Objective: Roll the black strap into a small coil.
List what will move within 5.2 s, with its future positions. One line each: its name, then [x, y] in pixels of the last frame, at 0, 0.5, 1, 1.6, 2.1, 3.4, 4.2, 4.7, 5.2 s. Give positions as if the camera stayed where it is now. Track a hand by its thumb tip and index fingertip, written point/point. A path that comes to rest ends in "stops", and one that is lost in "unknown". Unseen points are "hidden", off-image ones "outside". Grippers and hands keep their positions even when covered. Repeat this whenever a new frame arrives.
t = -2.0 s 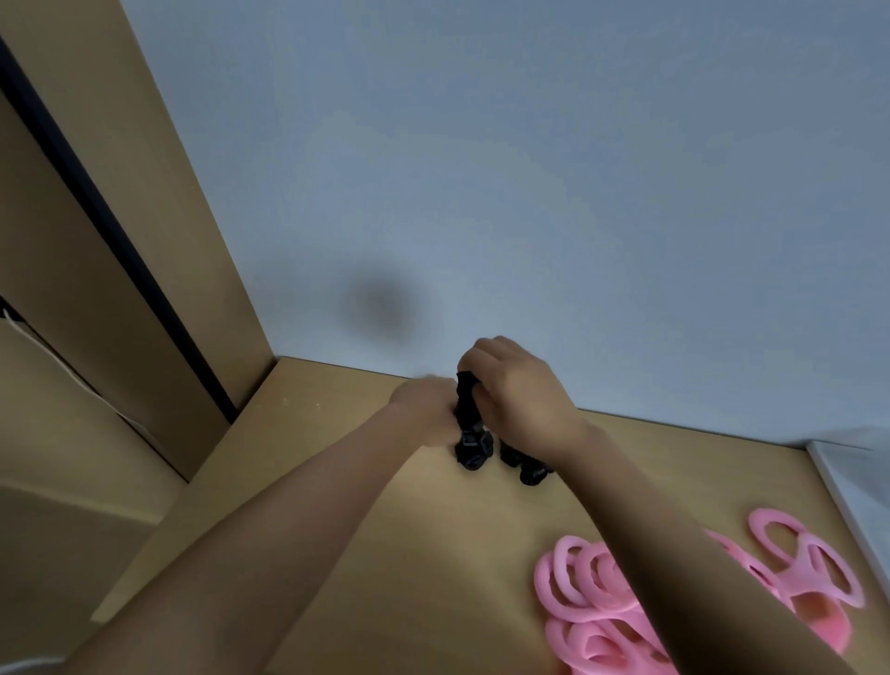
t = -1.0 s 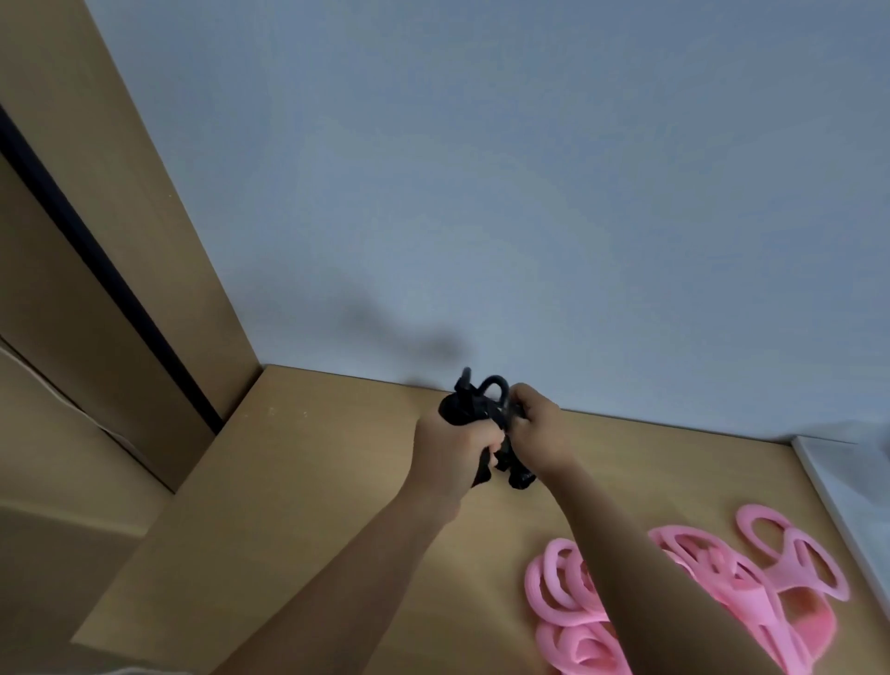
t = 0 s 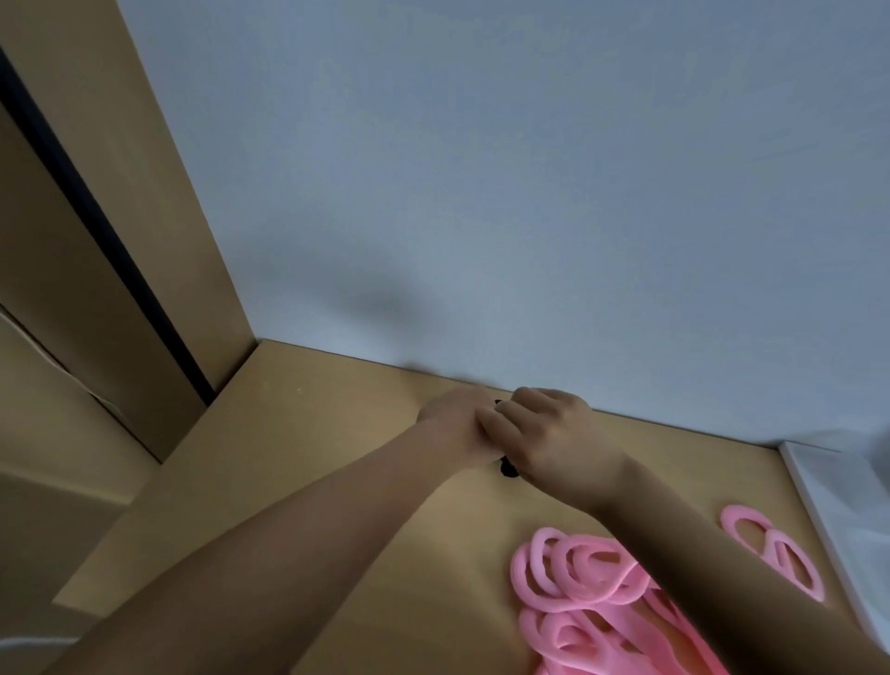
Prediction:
black strap with hooks: [498, 412] [498, 429] [485, 441] [439, 452] [484, 442] [506, 499] [479, 414] [427, 423] [417, 427]
left hand: [486, 414]/[483, 434] [476, 430]/[479, 422] [457, 478]/[451, 443] [460, 493]/[467, 476] [477, 440]/[470, 449] [469, 491]/[465, 496] [471, 420]/[457, 432] [454, 444]/[421, 422] [426, 440]/[403, 429]
right hand: [513, 415]/[500, 423] [512, 412]/[492, 407] [492, 448]/[463, 446] [482, 447]/[462, 432] [523, 450]/[512, 445] [515, 487]/[512, 489] [489, 386]/[488, 393] [496, 425]/[488, 433] [473, 450]/[467, 452]

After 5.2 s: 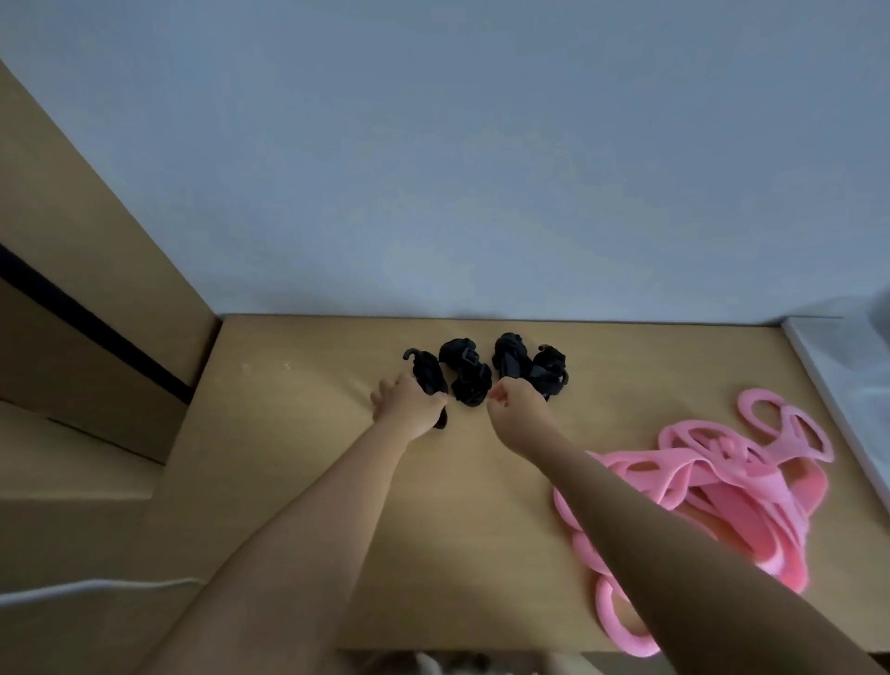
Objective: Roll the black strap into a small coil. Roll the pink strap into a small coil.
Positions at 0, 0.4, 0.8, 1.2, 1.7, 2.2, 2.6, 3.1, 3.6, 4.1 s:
pink band with loop handles: hidden hidden [706, 492] [726, 480] [806, 461] [805, 492] [696, 488] [633, 574] [617, 602] [682, 533]
pink band with loop handles: hidden hidden hidden hidden hidden hidden hidden [693, 507] [713, 508] [848, 456]
left hand: [441, 391]/[412, 384] [519, 421]/[521, 388] [678, 471]/[659, 469] [686, 480]/[674, 458] [753, 411]/[718, 403] [697, 316]/[717, 297] [616, 372]/[637, 373] [595, 402]/[607, 401] [585, 434]/[606, 478] [686, 360]/[687, 337]
right hand: [495, 395]/[488, 396] [544, 402]/[537, 397] [695, 443]/[696, 436] [699, 450]/[714, 462] [762, 389]/[773, 426] [723, 409]/[724, 453] [646, 432]/[641, 469] [649, 472]/[650, 457] [666, 443]/[663, 441] [846, 314]/[872, 338]

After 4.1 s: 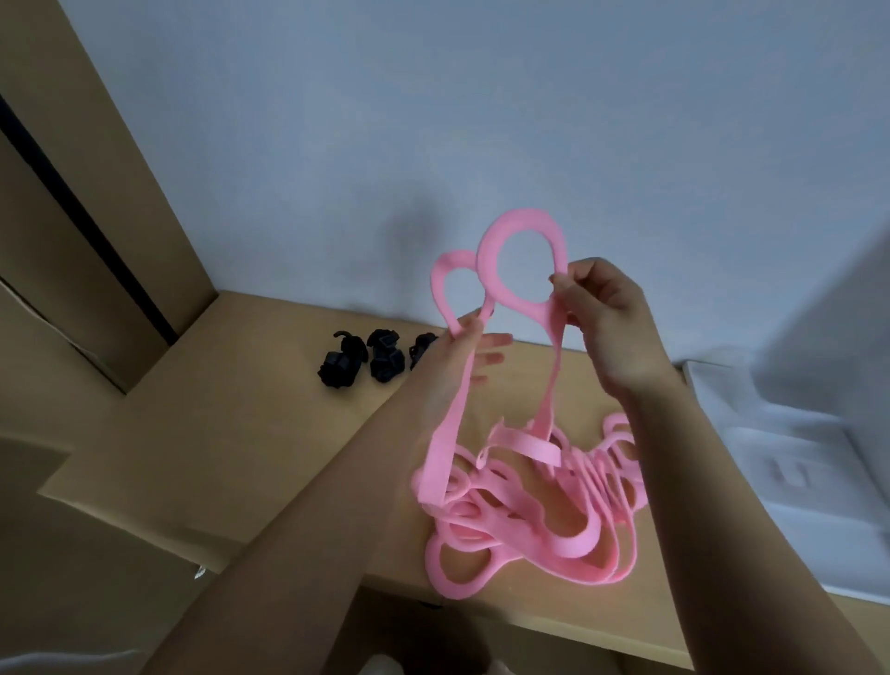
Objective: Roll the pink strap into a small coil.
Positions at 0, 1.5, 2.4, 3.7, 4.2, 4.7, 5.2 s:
pink band with loop handles: [445, 438] [493, 255] [414, 399] [491, 346] [495, 343] [502, 321] [495, 312]
pink band with loop handles: [552, 383] [511, 229] [416, 402] hidden hidden hidden hidden
pink band with loop handles: hidden [533, 424] [528, 447] [526, 337] [523, 319] [520, 302] [504, 309]
left hand: [477, 318]/[495, 309] [517, 73]/[566, 89] [431, 319]/[446, 334] [515, 229]/[554, 246] [550, 282]/[561, 264] [568, 225]/[566, 199] [541, 225]/[546, 217]
right hand: [553, 279]/[554, 289] [528, 170]/[510, 192] [507, 385]/[499, 379] [517, 202]/[511, 209] [519, 187]/[528, 200] [523, 152]/[529, 168] [523, 182]/[541, 192]

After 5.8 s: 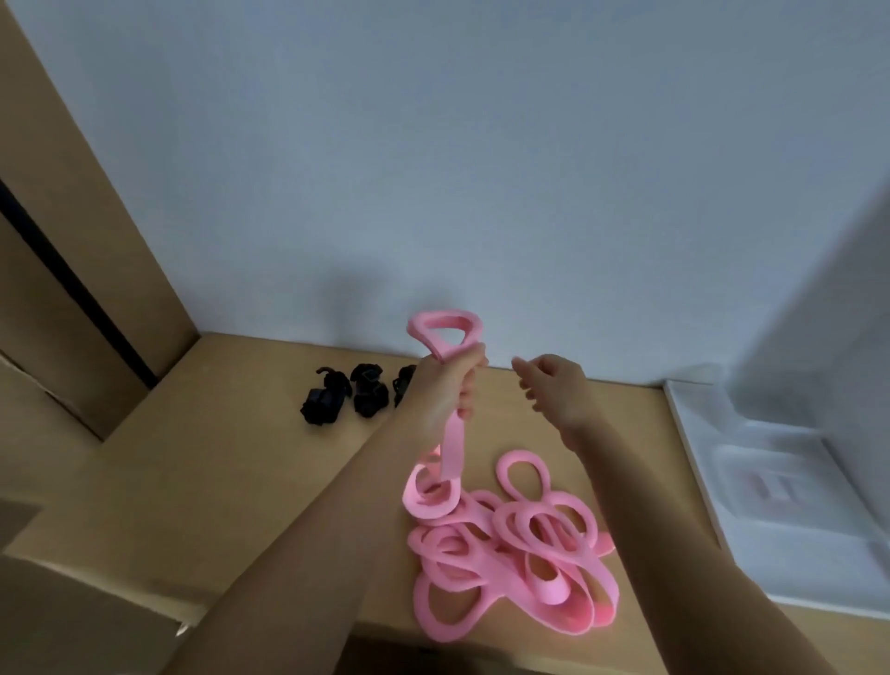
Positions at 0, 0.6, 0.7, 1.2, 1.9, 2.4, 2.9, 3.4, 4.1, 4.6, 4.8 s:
pink band with loop handles: [451, 434] [440, 464] [439, 463] [454, 412] [460, 262] [448, 284] [451, 308] [441, 301] [430, 308] [440, 306] [447, 302]
pink band with loop handles: [570, 522] [567, 527] [565, 519] [577, 353] [464, 230] [440, 258] [449, 287] [442, 300] [434, 309] [437, 306] hidden
left hand: [483, 352]/[483, 368] [496, 440]/[495, 455] [495, 439]/[496, 454] [485, 304]/[494, 334] [434, 89]/[497, 153] [407, 107]/[504, 164] [503, 221]/[507, 209] [453, 183]/[447, 201] [452, 177]/[446, 207] [456, 170]/[452, 207] [468, 175]/[464, 210]
right hand: [514, 360]/[520, 381] [543, 478]/[547, 489] [536, 471]/[541, 475] [566, 286]/[581, 283] [493, 73]/[502, 81] [475, 107]/[482, 121] [479, 136]/[494, 152] [449, 307]/[451, 327] [441, 319]/[449, 380] [440, 339]/[457, 361] [413, 345]/[452, 291]

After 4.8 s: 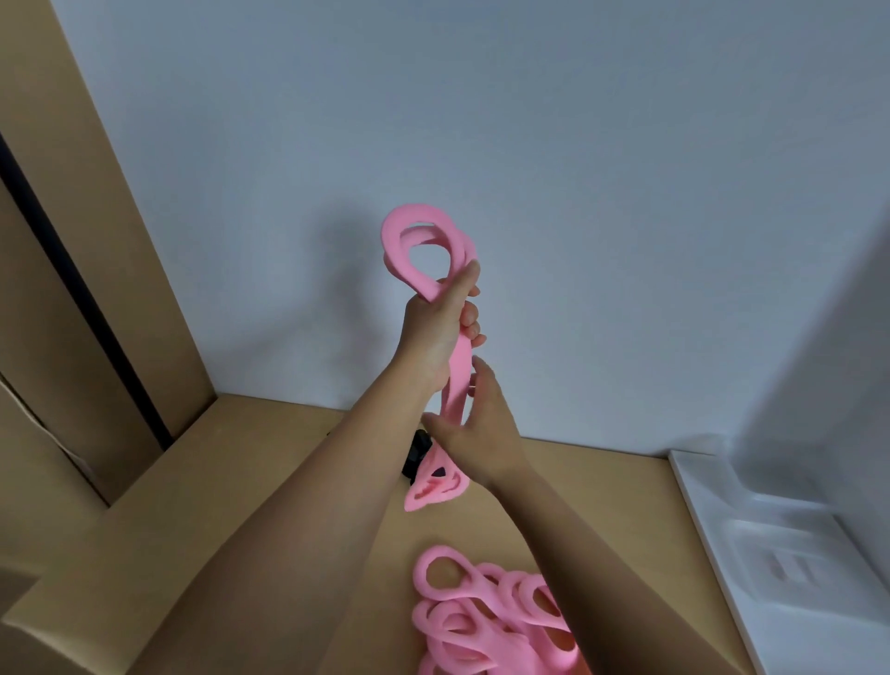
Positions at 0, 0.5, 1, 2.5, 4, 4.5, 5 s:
pink band with loop handles: [458, 373] [448, 358] [425, 399] [359, 452] [291, 552] [306, 559] [306, 559]
pair of pink bands with loop handles: hidden hidden hidden hidden hidden [490, 640] [547, 655]
left hand: [477, 265]/[473, 294] [437, 250]/[443, 284] [376, 410]/[424, 455] [381, 425]/[381, 417] [267, 560]/[266, 504] [424, 549]/[423, 553] [506, 597]/[505, 596]
right hand: [425, 412]/[462, 362] [440, 392]/[459, 396] [423, 411]/[423, 383] [367, 485]/[370, 459] [336, 555]/[360, 544] [468, 540]/[466, 543] [542, 588]/[552, 598]

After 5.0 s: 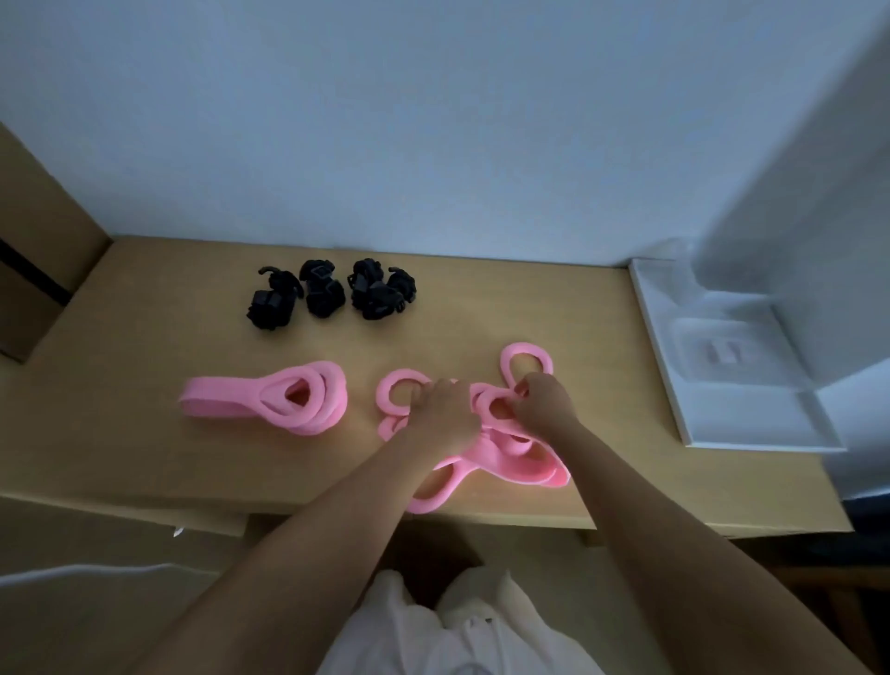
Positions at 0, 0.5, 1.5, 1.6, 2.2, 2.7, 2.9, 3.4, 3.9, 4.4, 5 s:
pair of pink bands with loop handles: [508, 445] [509, 434] [527, 286] [521, 248] [571, 85] [500, 158] [506, 142] [489, 228] [454, 401] [436, 320] [467, 154]
pink band with loop handles: hidden hidden [539, 362] [539, 362] [539, 362] [539, 362] [539, 362] [539, 362] [513, 426] [522, 317] hidden
left hand: [470, 406]/[469, 404] [455, 387]/[460, 398] [550, 130]/[556, 144] [550, 84]/[572, 92] outside outside outside [532, 135]/[550, 167] [490, 323]/[491, 334] [474, 215]/[482, 237] [506, 59]/[541, 28]
right hand: [503, 394]/[512, 401] [508, 373]/[507, 373] [547, 161]/[524, 169] [556, 110]/[532, 123] outside outside/[522, 27] outside/[517, 19] [536, 64]/[529, 110] [535, 357]/[553, 356] [541, 245]/[549, 240] outside

